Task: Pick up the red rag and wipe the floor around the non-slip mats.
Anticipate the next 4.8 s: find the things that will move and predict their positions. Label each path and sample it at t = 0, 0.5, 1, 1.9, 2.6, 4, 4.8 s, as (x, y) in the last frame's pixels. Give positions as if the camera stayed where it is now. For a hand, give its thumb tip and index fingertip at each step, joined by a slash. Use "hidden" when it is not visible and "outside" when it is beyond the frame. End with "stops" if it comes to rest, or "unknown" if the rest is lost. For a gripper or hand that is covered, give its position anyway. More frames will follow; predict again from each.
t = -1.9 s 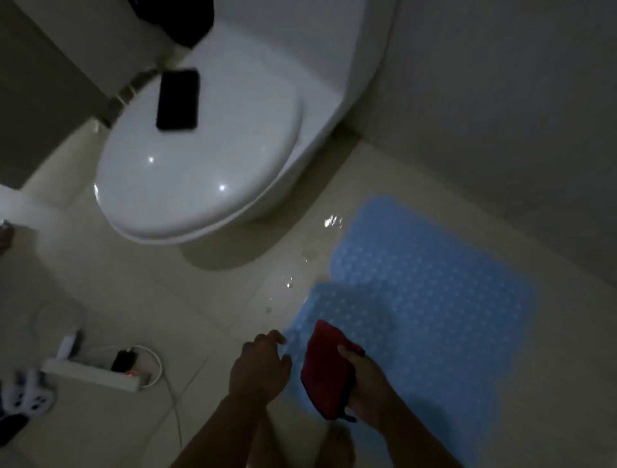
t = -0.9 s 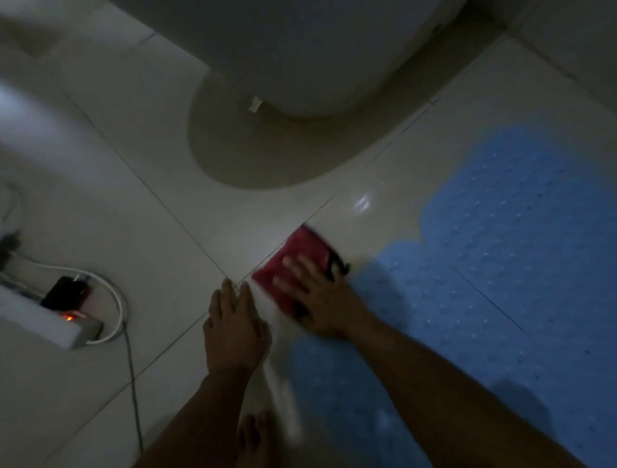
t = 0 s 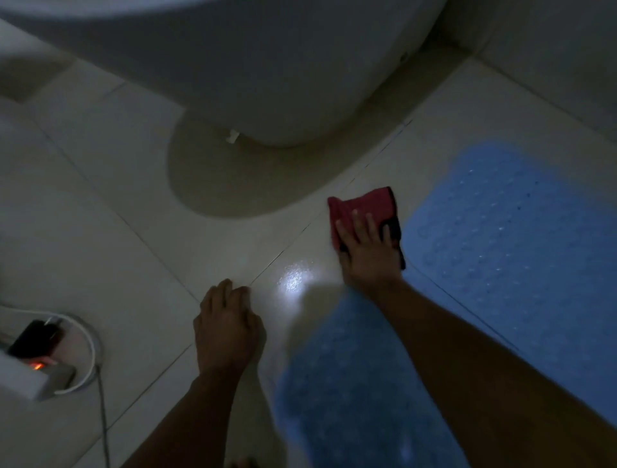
red rag with black trim: (364, 220) (394, 187) (438, 151) (420, 186) (438, 130) outside outside
left hand: (248, 317)/(242, 296) (327, 258)/(327, 240) (391, 191)/(383, 171) (394, 191)/(384, 173) (391, 193)/(383, 172) (491, 192)/(483, 161) (498, 203)/(486, 161)
right hand: (343, 252)/(342, 223) (373, 215)/(374, 185) (413, 170)/(418, 152) (401, 216)/(403, 188) (438, 158)/(427, 140) outside outside

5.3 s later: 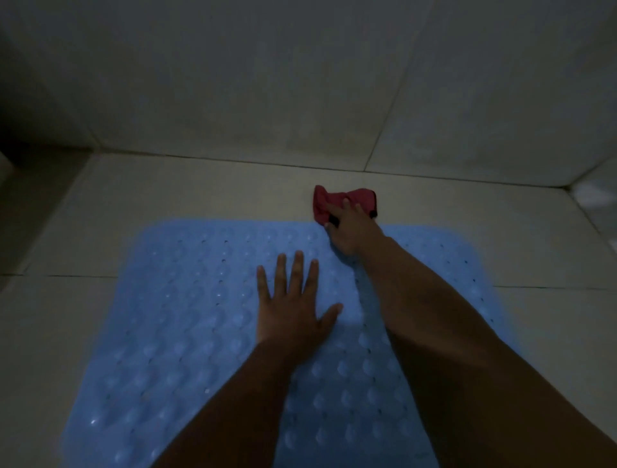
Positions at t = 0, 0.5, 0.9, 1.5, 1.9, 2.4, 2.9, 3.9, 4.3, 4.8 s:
red rag with black trim: (344, 204) (435, 211) (406, 201) (532, 304) (573, 425) outside outside outside outside outside
left hand: (338, 301)/(314, 259) (334, 300)/(311, 262) (333, 302)/(312, 262) (346, 307)/(313, 260) (356, 323)/(328, 275) outside outside outside unknown
right hand: (326, 223)/(326, 203) (423, 222)/(416, 219) (394, 216)/(395, 217) (527, 330)/(522, 309) outside/(551, 435) outside outside outside unknown

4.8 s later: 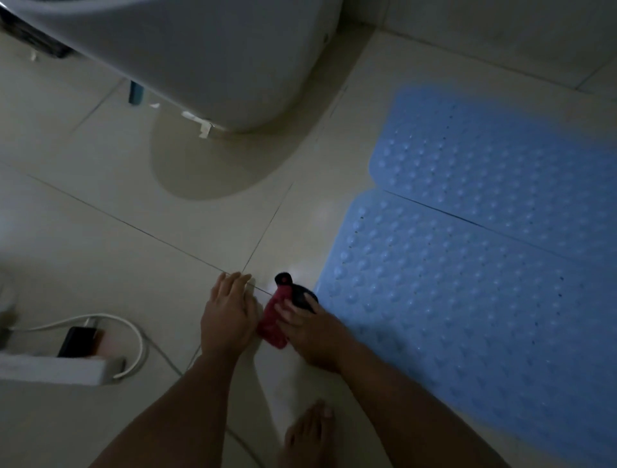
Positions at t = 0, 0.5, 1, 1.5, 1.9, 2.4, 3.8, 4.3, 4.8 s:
red rag with black trim: (284, 311) (309, 250) (328, 209) (352, 155) (365, 126) (369, 116) hidden hidden hidden
left hand: (246, 295)/(247, 281) (255, 282)/(256, 267) (305, 264)/(302, 249) (345, 217)/(329, 202) (354, 211)/(331, 185) (353, 210)/(331, 185) unknown
right hand: (300, 339)/(283, 321) (309, 283)/(304, 269) (329, 227)/(323, 211) (346, 171)/(347, 163) (358, 141)/(359, 134) (358, 134)/(360, 116) unknown

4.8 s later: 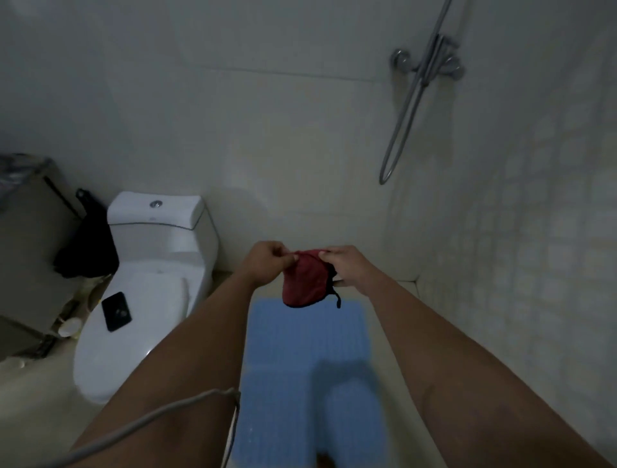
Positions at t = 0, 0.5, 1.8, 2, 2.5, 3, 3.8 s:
red rag with black trim: (308, 279) (352, 240) (136, 262) outside hidden hidden hidden
left hand: (295, 259)/(288, 264) (358, 205)/(348, 212) (43, 203)/(28, 208) outside unknown
right hand: (317, 255)/(313, 256) (374, 200)/(370, 201) (99, 198)/(117, 202) outside unknown

